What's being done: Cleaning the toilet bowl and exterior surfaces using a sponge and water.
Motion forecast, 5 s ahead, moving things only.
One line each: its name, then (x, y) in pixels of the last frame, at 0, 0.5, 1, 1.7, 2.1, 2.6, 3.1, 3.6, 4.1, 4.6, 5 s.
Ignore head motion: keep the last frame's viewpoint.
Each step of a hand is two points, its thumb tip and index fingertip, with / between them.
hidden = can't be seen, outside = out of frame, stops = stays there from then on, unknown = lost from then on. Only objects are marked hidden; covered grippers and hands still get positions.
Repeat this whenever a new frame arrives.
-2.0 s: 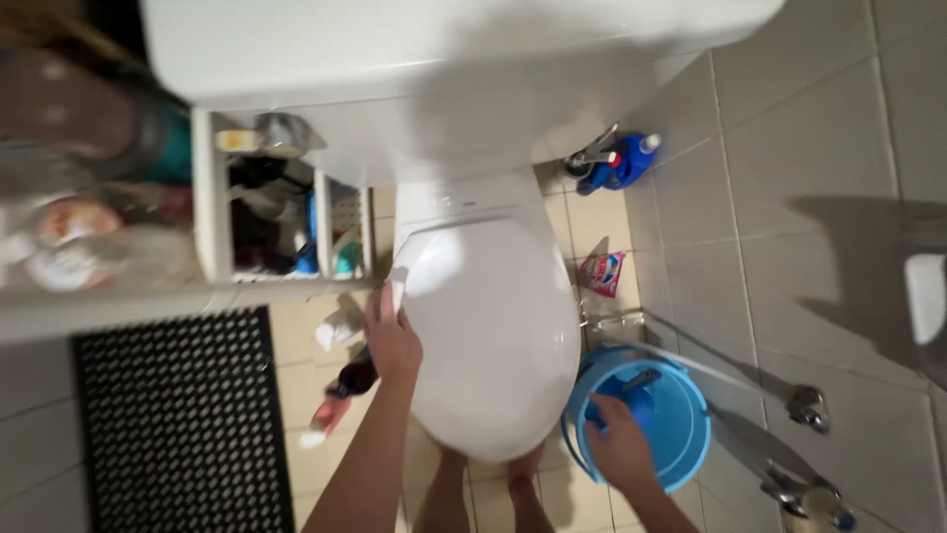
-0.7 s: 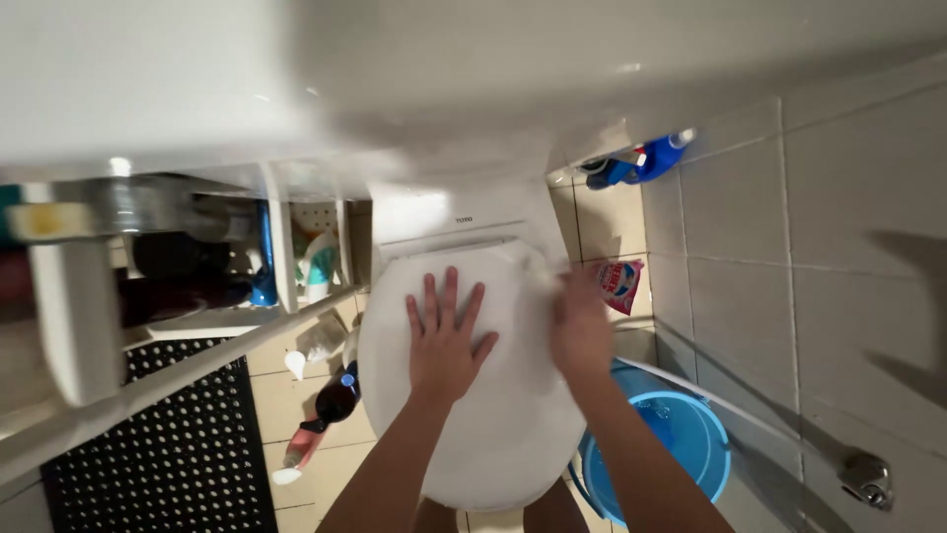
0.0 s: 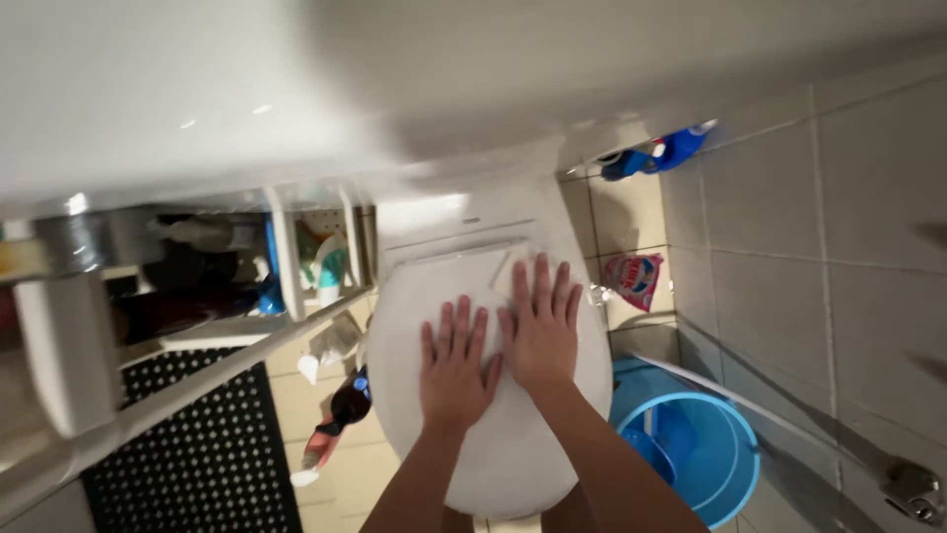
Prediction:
white sponge: (511, 271) (505, 319) (508, 269) (490, 244) (372, 273) (503, 232) (598, 351) (611, 368) (643, 317) (652, 271) (638, 263)
white toilet lid: (490, 379) (490, 379) (490, 379) (490, 379) (490, 379) (490, 379) (480, 376) (482, 385) (479, 394) (457, 269) (455, 224)
white toilet seat ring: hidden hidden hidden hidden hidden hidden hidden hidden hidden (461, 309) (460, 253)
left hand: (495, 357)/(478, 310) (466, 410)/(447, 365) (454, 413)/(412, 329) (453, 414)/(414, 330) (452, 413)/(414, 327) (452, 416)/(415, 331) (395, 383)/(372, 379) (384, 392)/(366, 388) (295, 402)/(297, 373) (212, 332)/(248, 302) (203, 296)/(251, 289)
right hand: (502, 309)/(521, 263) (502, 351)/(506, 302) (515, 291)/(519, 250) (489, 249)/(490, 242) (376, 282)/(377, 271) (504, 239)/(503, 232) (562, 363)/(605, 332) (575, 371)/(606, 353) (616, 326)/(624, 313) (641, 233)/(637, 229) (644, 213)/(634, 217)

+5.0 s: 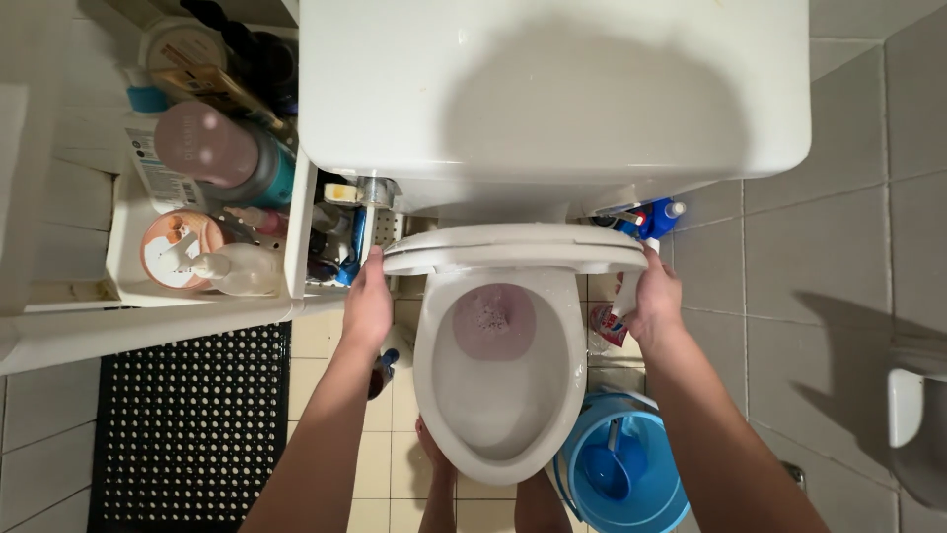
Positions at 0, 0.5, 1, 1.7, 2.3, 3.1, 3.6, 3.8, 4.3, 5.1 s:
white sponge: (635, 278) (656, 304) (633, 420) (619, 475) (629, 475) (648, 471) (633, 455) (605, 389) (525, 282) (437, 307)
white toilet lid: (513, 237) (508, 213) (514, 244) stops
chrome flush lever with yellowed tip: (352, 192) (352, 192) (338, 194) (357, 196) (357, 204) (355, 203) (355, 200) (369, 201) (385, 195) hidden
left hand: (373, 248)/(378, 256) (362, 239)/(374, 252) (366, 282)/(311, 196) (363, 262)/(331, 194) (368, 261)/(334, 202) (365, 264)/(335, 204) (373, 260)/(336, 202) (388, 267)/(345, 205) (409, 269)/(369, 209) (414, 266)/(386, 235)
right hand: (641, 244)/(635, 249) (653, 313)/(650, 313) (651, 404)/(628, 394) (635, 458)/(612, 448) (643, 455)/(620, 447) (662, 454)/(635, 447) (640, 453)/(626, 435) (601, 402)/(610, 383) (511, 290)/(519, 279) (446, 303)/(444, 298)

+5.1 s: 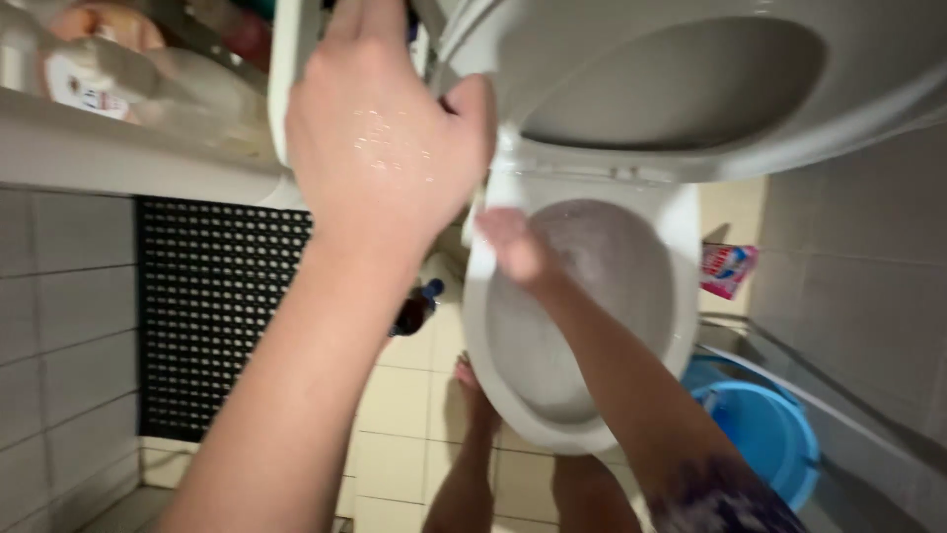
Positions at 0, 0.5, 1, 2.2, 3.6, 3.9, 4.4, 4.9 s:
white sponge: (475, 222) (543, 420) (656, 302) (599, 399) (537, 501) (569, 476) (584, 420) (586, 423)
blue water dipper: (682, 466) (682, 466) (682, 466) (682, 466) (698, 403) (718, 471) (689, 487) (701, 467)
left hand: (451, 85)/(401, 16) (416, 114)/(390, 40) (403, 125)/(405, 107) (589, 398)/(567, 364) (546, 499)/(542, 465) (575, 470)/(569, 432) (599, 386)/(597, 399) (582, 390)/(587, 415)
right hand: (488, 217)/(484, 211) (542, 416)/(535, 411) (670, 316)/(650, 297) (635, 401)/(618, 394) (703, 454)/(700, 473) outside outside outside

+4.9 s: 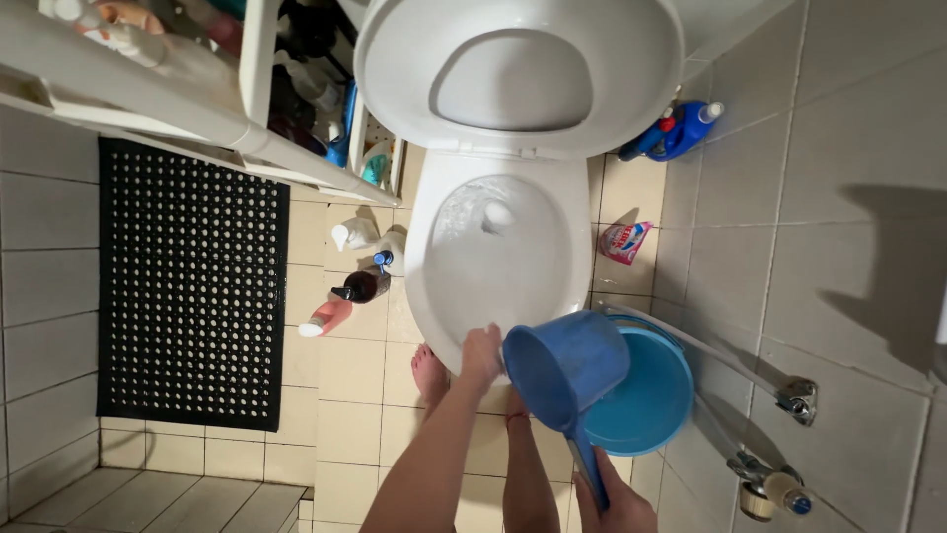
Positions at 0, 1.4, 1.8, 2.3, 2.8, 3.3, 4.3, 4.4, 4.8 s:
white sponge: (497, 352) (460, 370) (445, 390) (517, 438) (537, 426) (519, 402) (467, 396) (467, 392) (449, 386)
blue water dipper: (565, 367) (609, 405) (612, 399) (593, 364) stops
left hand: (494, 325)/(499, 347) (450, 324)/(454, 344) (444, 373)/(437, 379) (513, 410)/(508, 419) (531, 418)/(521, 393) (486, 420)/(480, 401) (451, 378)/(449, 374) (455, 371)/(450, 376) (425, 357)/(427, 366)
right hand: (575, 477)/(598, 439) (608, 485)/(629, 463) (635, 433)/(640, 430) (548, 437)/(532, 435) (541, 436)/(546, 394) (529, 363)/(519, 382) (470, 397)/(472, 372) (472, 395)/(473, 377) (452, 386)/(445, 360)

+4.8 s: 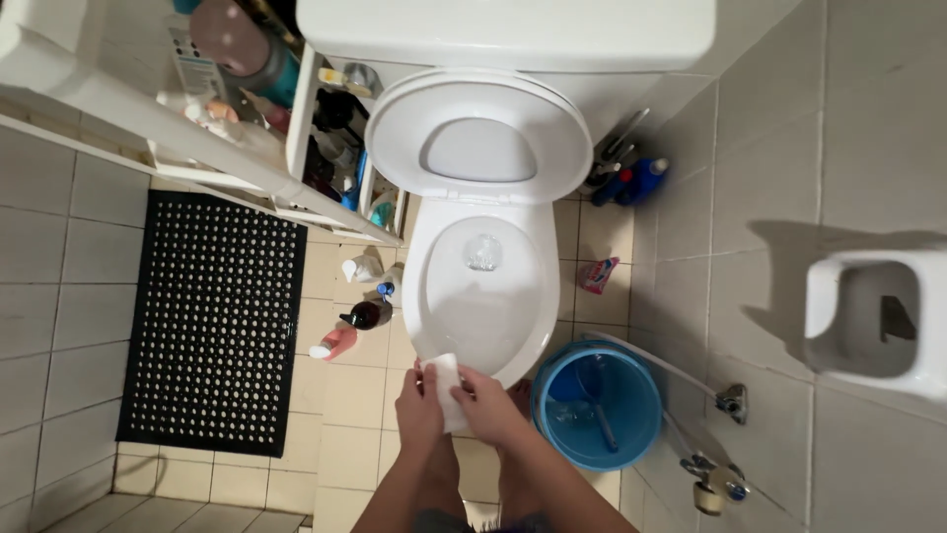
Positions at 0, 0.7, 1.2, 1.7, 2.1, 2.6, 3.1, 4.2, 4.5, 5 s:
white sponge: (448, 391) (426, 305) (619, 184) (586, 114) (476, 84) (444, 86) (411, 100) (579, 164) (605, 174) (402, 88)
white toilet lid: (478, 132) (478, 132) (478, 132) (492, 113) stops
white toilet seat ring: (478, 144) (478, 144) (491, 140) (486, 148) (501, 141) (495, 150) (501, 155) (498, 175) (493, 195) (494, 156)
left hand: (429, 368)/(431, 376) (394, 310)/(394, 309) (456, 124)/(451, 60) (451, 89)/(453, 54) (443, 116)/(446, 75) (420, 120)/(419, 77) (401, 125)/(397, 97) (405, 149)/(406, 126) (403, 145)/(403, 124) (395, 136)/(379, 77)
right hand: (451, 389)/(445, 368) (424, 316)/(444, 299) (608, 186)/(630, 171) (585, 122)/(594, 106) (458, 119)/(463, 68) (435, 119)/(438, 64) (404, 140)/(404, 79) (597, 181)/(581, 171) (626, 180)/(607, 162) (373, 115)/(426, 65)

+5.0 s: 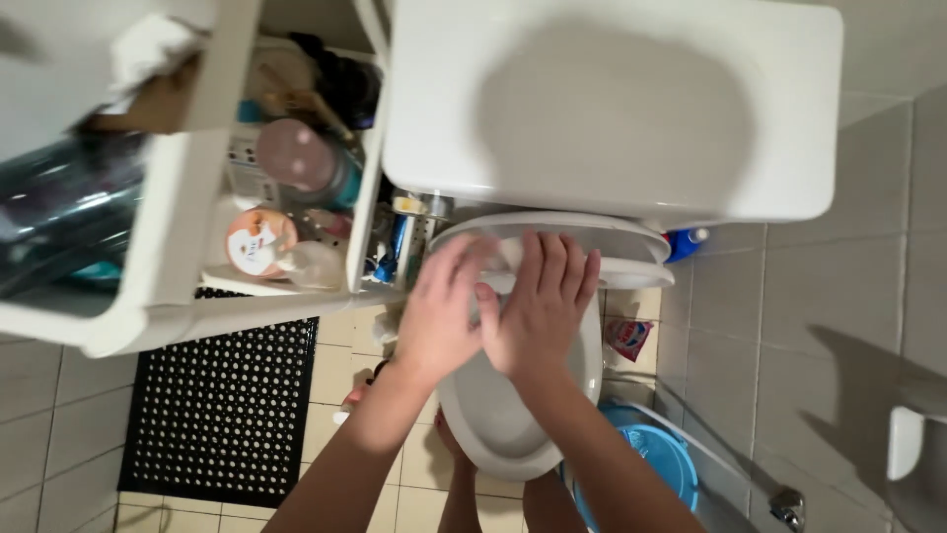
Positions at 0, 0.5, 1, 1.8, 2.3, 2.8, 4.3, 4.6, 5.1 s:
white sponge: (507, 255) (552, 291) (595, 326) (530, 361) (515, 369) (529, 376) (488, 313) (487, 307) (535, 309)
white toilet seat ring: (555, 269) (521, 307) (524, 317) (535, 273) (535, 286) (535, 291) (526, 326) (517, 316) (510, 307)
left hand: (489, 290)/(485, 244) (557, 332)/(525, 290) (545, 344)/(506, 324) (543, 280)/(511, 256) (510, 282)/(508, 268) (502, 297)/(472, 242) (459, 331)/(455, 293) (509, 318)/(475, 300) (554, 328)/(525, 300)
right hand: (477, 281)/(532, 232) (541, 289)/(554, 278) (594, 306)/(594, 309) (517, 350)/(518, 332) (521, 371)/(527, 362) (516, 373)/(530, 366) (532, 341)/(551, 286) (547, 328)/(560, 304) (554, 324)/(564, 311)

